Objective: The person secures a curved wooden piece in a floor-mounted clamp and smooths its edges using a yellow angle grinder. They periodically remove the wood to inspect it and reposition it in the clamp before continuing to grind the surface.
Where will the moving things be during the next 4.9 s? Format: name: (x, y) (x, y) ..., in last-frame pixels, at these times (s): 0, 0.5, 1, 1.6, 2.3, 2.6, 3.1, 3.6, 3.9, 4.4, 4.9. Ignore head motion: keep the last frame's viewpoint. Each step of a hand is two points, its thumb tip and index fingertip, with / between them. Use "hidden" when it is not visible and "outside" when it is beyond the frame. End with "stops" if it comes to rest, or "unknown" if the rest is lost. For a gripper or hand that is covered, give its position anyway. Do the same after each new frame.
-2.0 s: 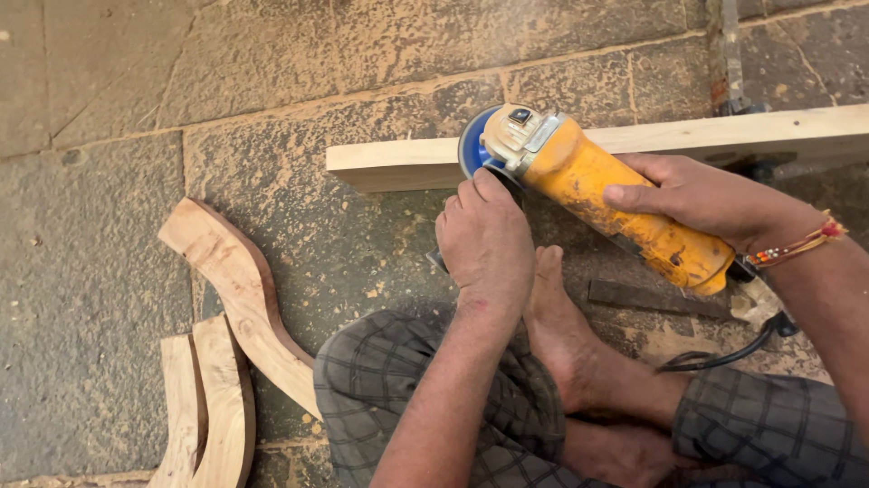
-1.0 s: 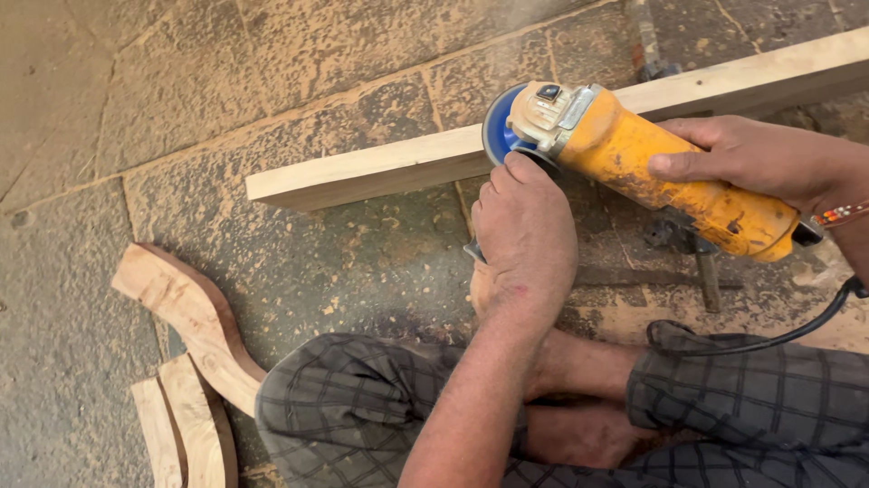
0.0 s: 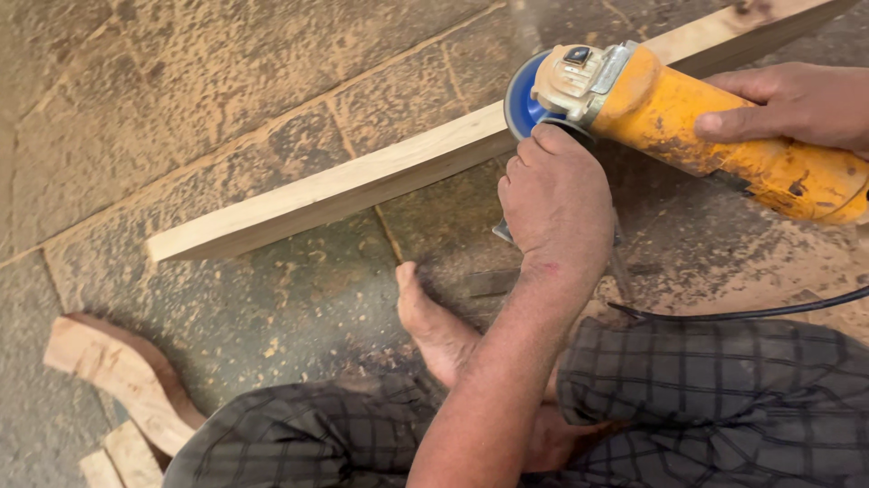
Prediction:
yellow angle grinder: (679, 122) (794, 90) outside outside outside (855, 207) outside outside outside outside outside
left hand: (559, 152)/(549, 144) (657, 123)/(644, 109) (747, 87)/(726, 72) outside/(844, 31) outside (444, 142)/(353, 124) (746, 122)/(657, 35) (775, 338)/(826, 280) (774, 323)/(820, 276) outside/(795, 213) (723, 299)/(675, 201)
right hand: (693, 131)/(689, 111) (810, 105)/(789, 91) outside outside outside (859, 222)/(801, 184) outside/(864, 183) outside outside/(868, 162) outside outside

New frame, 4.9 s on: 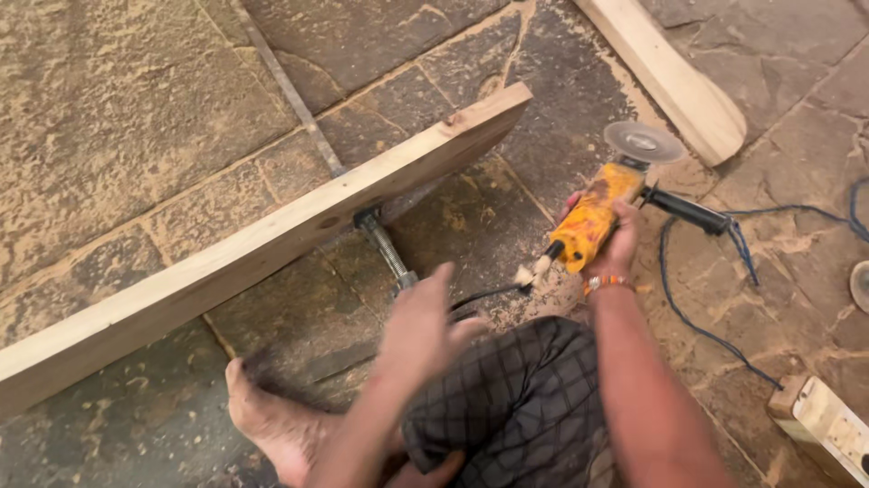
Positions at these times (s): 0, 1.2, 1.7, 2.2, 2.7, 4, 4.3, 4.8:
yellow angle grinder: (606, 203) (612, 211) (620, 210) (614, 233) stops
flat metal file: (346, 358) (346, 358) (346, 358) (350, 352) (339, 325) (318, 335) (328, 391) (353, 391)
left hand: (490, 328)/(444, 261) (474, 354)/(472, 354) (392, 361)/(379, 346) (345, 341)/(343, 336) (250, 346)/(202, 295) (274, 372)/(268, 329) (303, 392)/(307, 376) (324, 399)/(331, 388)
right hand: (619, 202)/(588, 190) (584, 222)/(602, 226) (603, 230)/(634, 210) (382, 345)/(369, 306) (366, 304)/(387, 317) (337, 339)/(347, 331) (337, 387)/(340, 372) (336, 407)/(335, 382)

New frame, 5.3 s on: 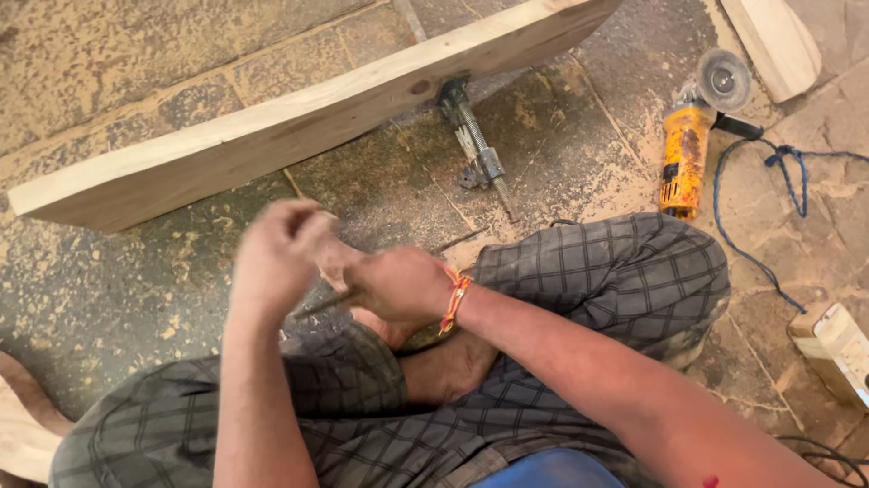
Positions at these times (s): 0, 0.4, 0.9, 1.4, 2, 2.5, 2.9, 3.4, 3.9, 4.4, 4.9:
long curved wooden plank: (339, 106) (339, 106) (339, 106) (339, 106) (339, 106) (370, 103) (385, 96) (410, 100) (402, 113) (391, 114) (407, 104)
flat metal file: (380, 281) (580, 179) (608, 186) (588, 202) (542, 112) (522, 196) (529, 181) (542, 155) stops
left hand: (325, 220)/(320, 213) (399, 218)/(389, 208) (505, 238)/(500, 227) (507, 231)/(510, 235) (425, 203)/(406, 189) (395, 108)/(365, 70) (365, 104)/(358, 89) (356, 105)/(334, 80) (362, 101)/(341, 93) (357, 188)/(337, 118) (333, 166)/(343, 113)
right hand: (351, 308)/(370, 293) (637, 87)/(621, 111) (646, 147)/(636, 151) (609, 164)/(605, 168) (518, 106)/(528, 109) (519, 139)/(533, 132) (498, 120)/(497, 125) (518, 97)/(508, 74) (510, 102)/(508, 90) (506, 106)/(503, 98) (516, 97)/(510, 92)

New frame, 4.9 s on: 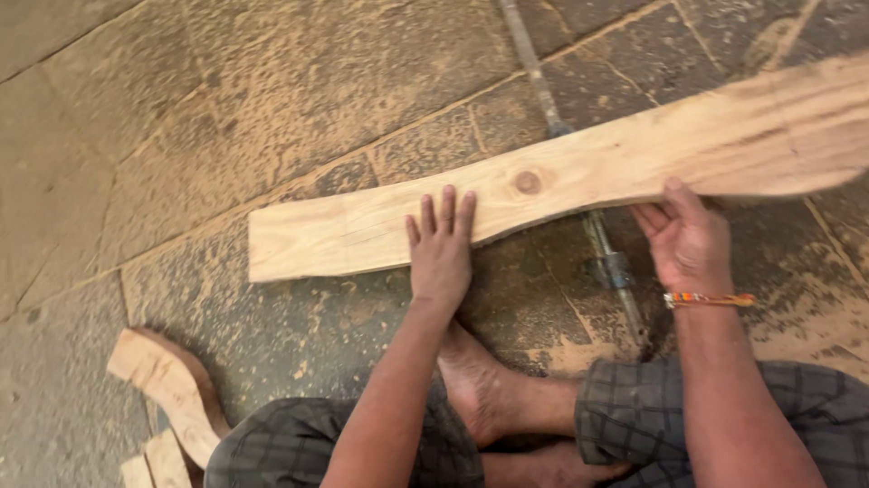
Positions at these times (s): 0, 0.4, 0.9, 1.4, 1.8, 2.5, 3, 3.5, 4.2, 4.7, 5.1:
long curved wooden plank: (536, 179) (554, 172) (542, 163) (520, 168) (525, 170) (496, 182) (474, 145) (474, 145) (474, 145) (370, 216) (325, 253)
long metal bar clamp: (593, 221) (593, 221) (593, 221) (593, 221) (593, 221) (558, 201) (562, 202) (550, 207) (502, 238) (486, 228) (494, 211)
left hand: (452, 241)/(467, 193) (444, 228)/(457, 197) (460, 216)/(445, 188) (464, 211)/(458, 173) (460, 205)/(445, 185) (421, 221)/(395, 188) (537, 121)/(552, 114) (508, 138)/(521, 131) (460, 183)/(475, 157) (362, 266)/(345, 239) (367, 246)/(349, 211)
right hand: (670, 187)/(664, 175) (683, 189)/(676, 171) (639, 143)/(693, 85) (617, 137)/(637, 116) (641, 171)/(673, 141) (556, 307)/(610, 273) (568, 284)/(598, 257) (571, 295)/(598, 262) (531, 325)/(547, 290) (513, 314)/(529, 283) (550, 309)/(557, 312)

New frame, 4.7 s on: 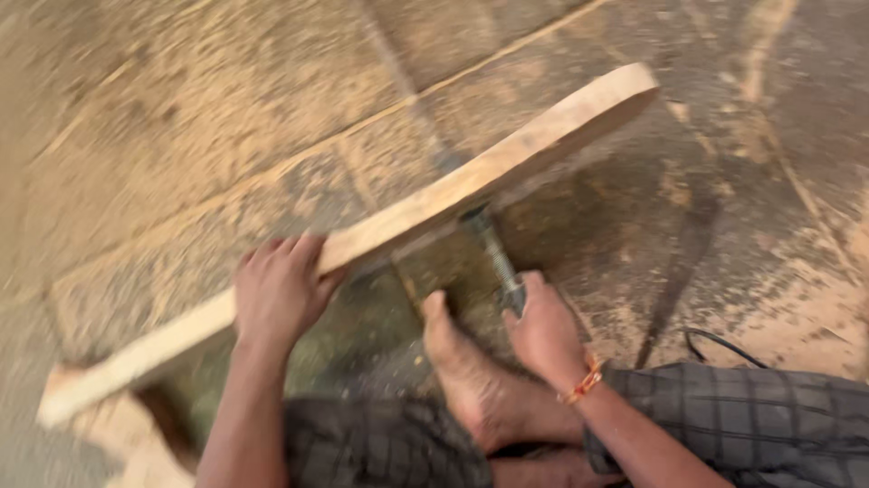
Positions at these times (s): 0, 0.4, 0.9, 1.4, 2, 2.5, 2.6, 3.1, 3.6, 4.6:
yellow angle grinder: outside outside outside outside outside outside outside outside (638, 451) (194, 329)
long curved wooden plank: (373, 237) (339, 256) (320, 259) (334, 242) (340, 233) (370, 206) (351, 217) (360, 209) (325, 225) (325, 225)
long metal bar clamp: (478, 222) (486, 200) (492, 196) (490, 203) (475, 211) stops
left hand: (344, 273)/(322, 243) (347, 248)/(324, 210) (294, 265)/(262, 238) (319, 271)/(277, 254) (299, 270)/(261, 241) (273, 287)/(219, 252) (270, 294)/(207, 263) (313, 252)/(231, 237) (523, 304)/(420, 226) (245, 341)/(215, 330)
right hand: (508, 311)/(523, 277) (544, 301)/(550, 303) (530, 292)/(567, 286) (520, 313)/(552, 310) (570, 293)/(586, 294) (849, 248)/outside (864, 249)/outside (413, 373)/(412, 324) (403, 439)/(401, 373) (444, 223)/(466, 160)

